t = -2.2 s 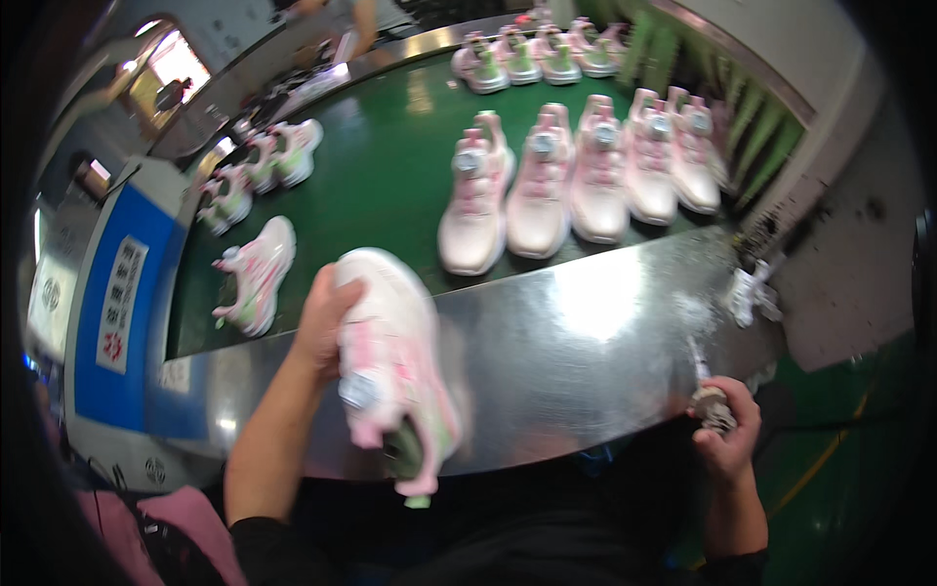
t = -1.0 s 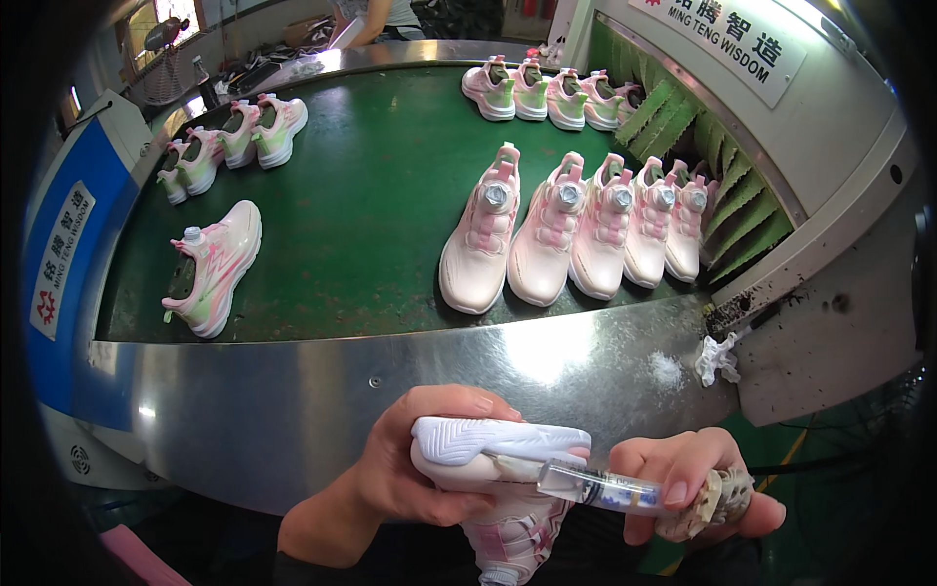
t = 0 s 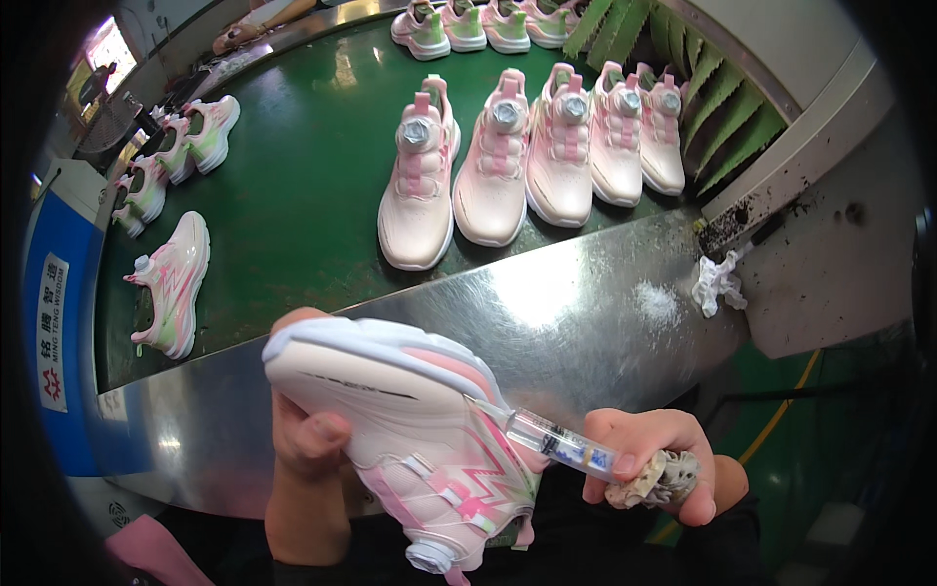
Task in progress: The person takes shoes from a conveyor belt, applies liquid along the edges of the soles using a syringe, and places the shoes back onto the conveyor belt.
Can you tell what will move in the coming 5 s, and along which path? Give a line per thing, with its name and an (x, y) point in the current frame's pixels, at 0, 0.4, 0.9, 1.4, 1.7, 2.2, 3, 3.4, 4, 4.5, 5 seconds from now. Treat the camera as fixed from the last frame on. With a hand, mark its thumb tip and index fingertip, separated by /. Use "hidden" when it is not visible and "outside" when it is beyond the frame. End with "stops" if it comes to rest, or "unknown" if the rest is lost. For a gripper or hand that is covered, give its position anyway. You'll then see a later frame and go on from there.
syringe with rag-wrapped plunger: (580, 453) (575, 470) (596, 488) (588, 472) (568, 467) (545, 484) (620, 565) (677, 559) (646, 544) (635, 537) (663, 426)
pink and white sneaker: (417, 439) (419, 421) (431, 415) (426, 413) (392, 428) (374, 461) (461, 474) (506, 468) (524, 441) (536, 427) (444, 479)
left hand: (339, 421)/(344, 319) (290, 365)/(342, 295) (280, 348)/(332, 290) (284, 390)/(315, 338) (300, 468)/(283, 406) (313, 548)/(305, 503) (503, 563)/(520, 495) (563, 523)/(576, 447) (581, 487)/(586, 419) (586, 480)/(609, 439) (446, 581)/(465, 514)
right hand: (716, 519)/(614, 474) (686, 530)/(601, 485) (688, 541)/(620, 505) (662, 536)/(608, 491) (622, 542)/(585, 485) (582, 567)/(557, 510) outside outside outside/(635, 570) (615, 571)/(623, 561) (622, 493)/(651, 453)

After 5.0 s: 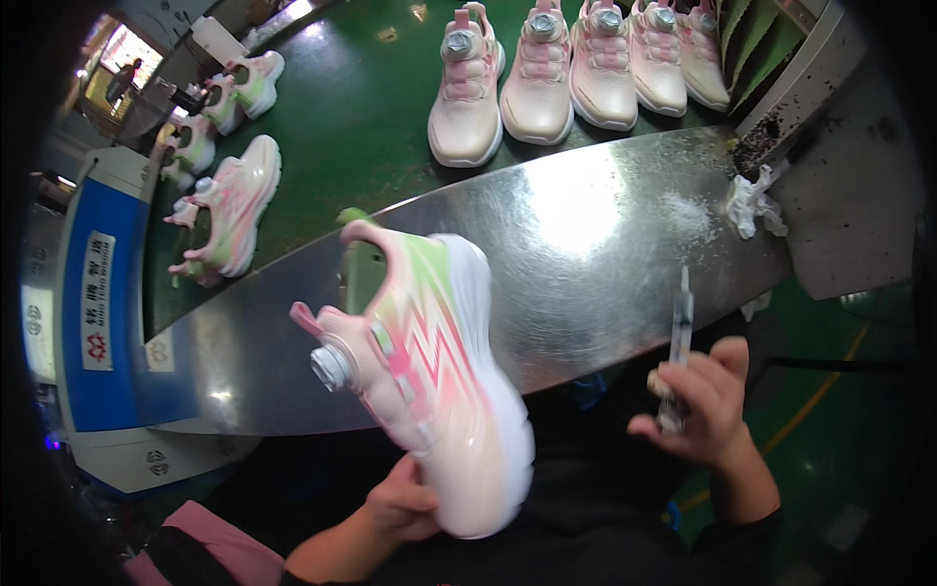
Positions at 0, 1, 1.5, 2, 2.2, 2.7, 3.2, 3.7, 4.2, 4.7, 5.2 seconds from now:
syringe with rag-wrapped plunger: (679, 344) (659, 265) (647, 261) (666, 267) (690, 267) (697, 297) (559, 366) (458, 379) (512, 353) (560, 353) (596, 410)
pink and white sneaker: (436, 378) (418, 112) stops
pink and white sneaker: (242, 205) (242, 205) (253, 203) (316, 313) (337, 319) (373, 299) (451, 355) (463, 378) (448, 361) (417, 337) (423, 323)
left hand: (431, 498)/(467, 431) (284, 221)/(287, 221) (249, 227)/(218, 201) (319, 403)/(250, 340) (253, 320)/(252, 284) (295, 216)/(313, 189) (372, 349)/(365, 231) (385, 400)/(361, 265) (369, 360)/(360, 242) (315, 279)/(387, 211) (304, 236)/(350, 211)
right hand: (633, 422)/(664, 374) (616, 330)/(643, 284) (611, 327)/(638, 283) (635, 340)/(661, 287) (661, 336)/(685, 277) (682, 386)/(697, 306) (863, 469)/(653, 376) (803, 548)/(513, 421) (778, 515)/(579, 401) (699, 467)/(585, 373) (700, 501)/(623, 435)

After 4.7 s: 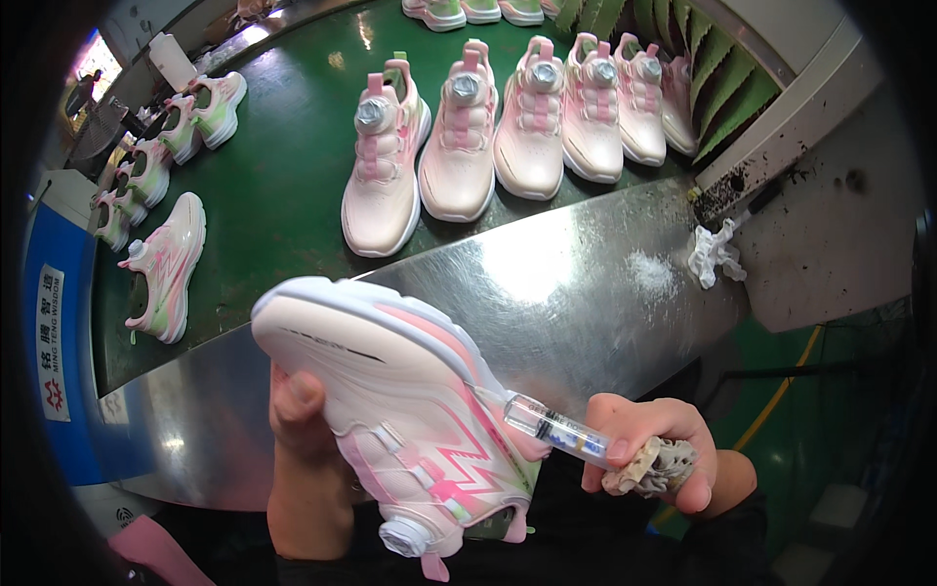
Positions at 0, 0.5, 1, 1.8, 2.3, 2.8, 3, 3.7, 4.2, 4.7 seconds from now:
syringe with rag-wrapped plunger: (574, 438) (597, 472) (594, 477) (553, 456) (554, 478) (624, 537) (663, 545) (670, 533) (643, 527) (666, 546)
pink and white sneaker: (407, 418) (422, 389) (433, 401) (368, 429) (419, 452) (461, 449) (479, 449) (533, 432) (561, 412) (593, 431)
left hand: (308, 383)/(372, 292) (273, 310)/(319, 277) (265, 323)/(321, 289) (276, 486)/(250, 433) (406, 562)/(397, 495) (505, 545)/(523, 481) (541, 523)/(552, 455) (586, 482)/(580, 388) (570, 463)/(606, 429) (557, 472)/(588, 430)
right hand: (706, 513)/(599, 453) (702, 532)/(626, 491) (683, 533)/(621, 492) (603, 539)/(567, 483) (597, 570)/(568, 509) outside/(645, 562) outside/(680, 575) outside/(671, 568) (626, 566)/(638, 555) outside/(664, 575)

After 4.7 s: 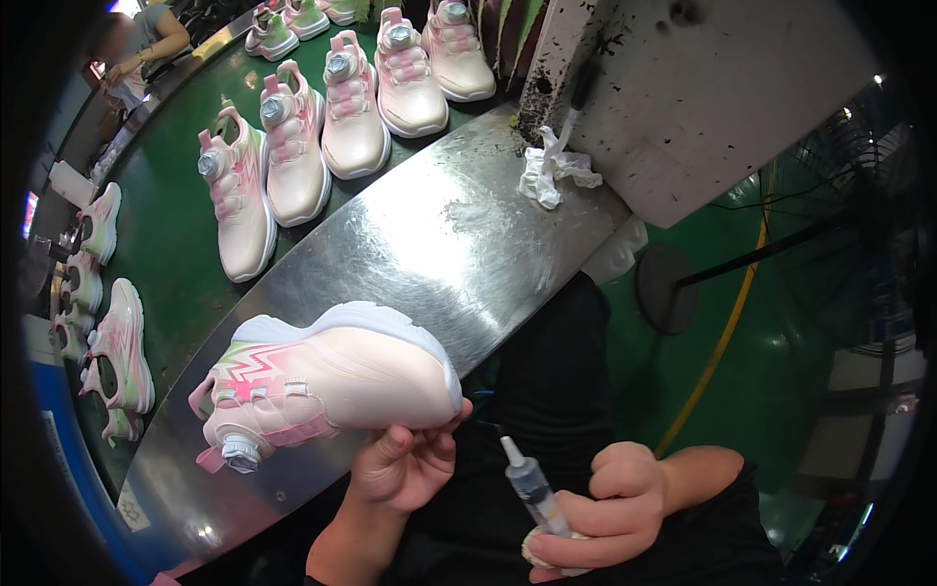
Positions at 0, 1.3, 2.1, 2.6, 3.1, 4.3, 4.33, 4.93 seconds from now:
syringe with rag-wrapped plunger: (540, 505) (432, 273) (365, 275) (434, 269) (469, 307) (226, 420) (225, 420) (298, 379)
pink and white sneaker: (329, 384) (195, 215) stops
pink and white sneaker: (122, 346) (122, 346) hidden hidden (204, 366) (200, 429) (201, 429) (230, 401)
left hand: (386, 432)/(424, 387) (161, 340)/(167, 340) (208, 296)/(204, 281) (269, 279)/(270, 261) (152, 345)/(172, 308) (249, 446)/(204, 357) (249, 446)/(205, 356) (200, 404)/(200, 326)
right hand: (533, 560)/(535, 541) (423, 355)/(427, 301) (346, 353)/(359, 301) (417, 344)/(429, 286) (445, 374)/(445, 296) (259, 498)/(224, 426) (259, 507)/(223, 430) (434, 468)/(314, 383)

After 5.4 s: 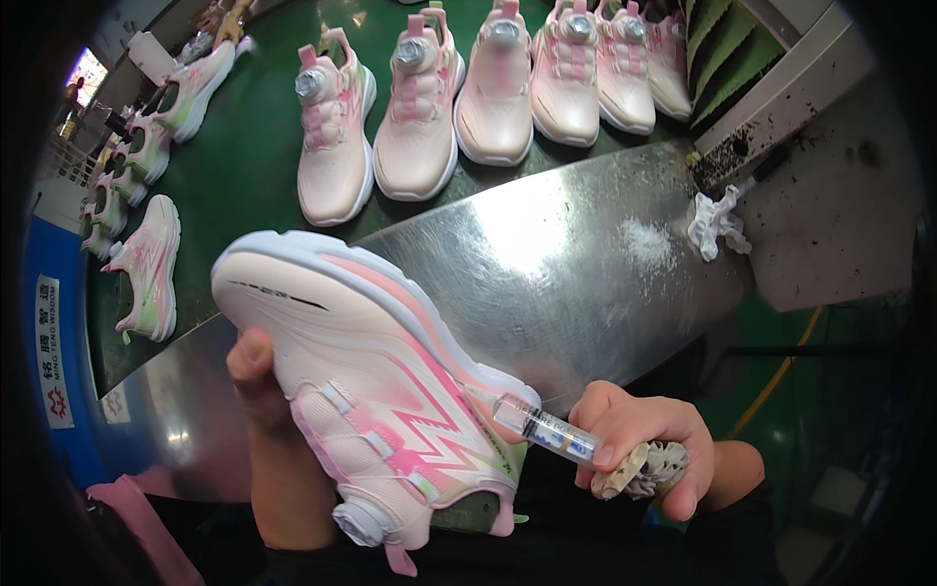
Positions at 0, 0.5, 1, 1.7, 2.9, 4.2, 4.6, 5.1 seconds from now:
syringe with rag-wrapped plunger: (564, 439) (591, 476) (584, 461) (534, 456) (665, 553) (644, 525) (698, 519) (593, 307)
pink and white sneaker: (378, 388) (434, 377) (434, 383) (368, 434) (517, 464) (555, 424) (499, 429) (294, 399)
left hand: (252, 339)/(320, 263) (233, 319)/(290, 252) (274, 328)/(296, 272) (280, 504)/(244, 444) (541, 517)/(560, 447) (569, 458)/(603, 421) (547, 507)/(577, 448) (281, 487)/(297, 415)
right hand: (683, 530)/(592, 462) (686, 544)/(620, 501) (654, 529)/(609, 481) (578, 551)/(548, 489) outside (612, 564)/(622, 560) (639, 567)/(678, 554) (567, 398)/(584, 338)

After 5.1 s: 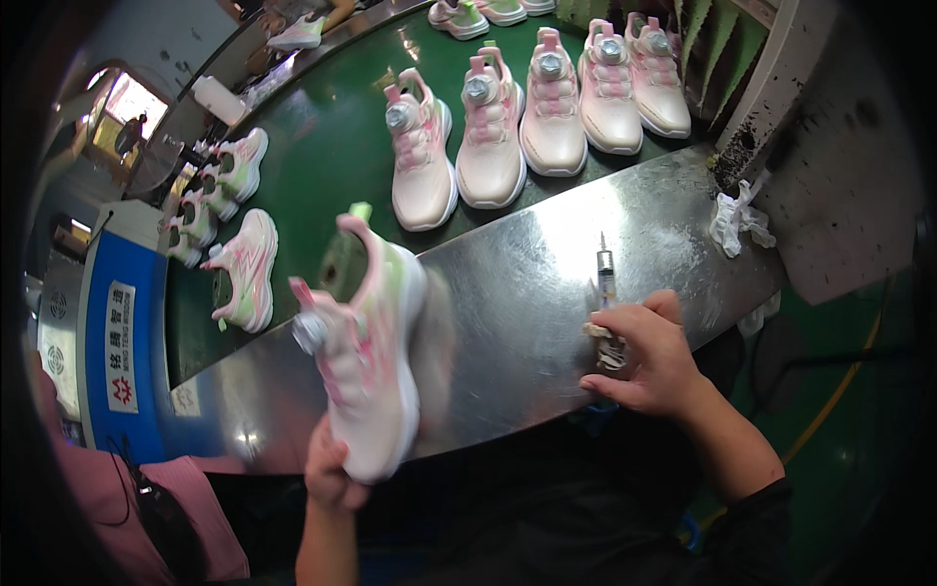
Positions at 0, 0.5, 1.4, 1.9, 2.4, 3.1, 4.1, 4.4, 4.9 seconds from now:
syringe with rag-wrapped plunger: (608, 297) (601, 300) (596, 307) (652, 296) (642, 337) (616, 324) (449, 393) (452, 406) (432, 405)
pink and white sneaker: (363, 349) (359, 184) stops
pink and white sneaker: (246, 271) (246, 271) (245, 286) (316, 357) (313, 369) (507, 346) (471, 398) stops
left hand: (342, 444)/(365, 394) (339, 247)/(348, 243) (230, 321)/(211, 297) (254, 393)/(240, 355) (246, 319)/(255, 295) (422, 363)/(396, 264) (406, 419)/(383, 311) stops
right hand: (590, 380)/(599, 323) (580, 375)/(591, 322) (576, 382)/(586, 327) (623, 366)/(640, 311) (632, 394)/(635, 332) (729, 431)/(672, 325) (679, 520)/(485, 424) (676, 563)/(477, 447) (632, 583)/(445, 453)

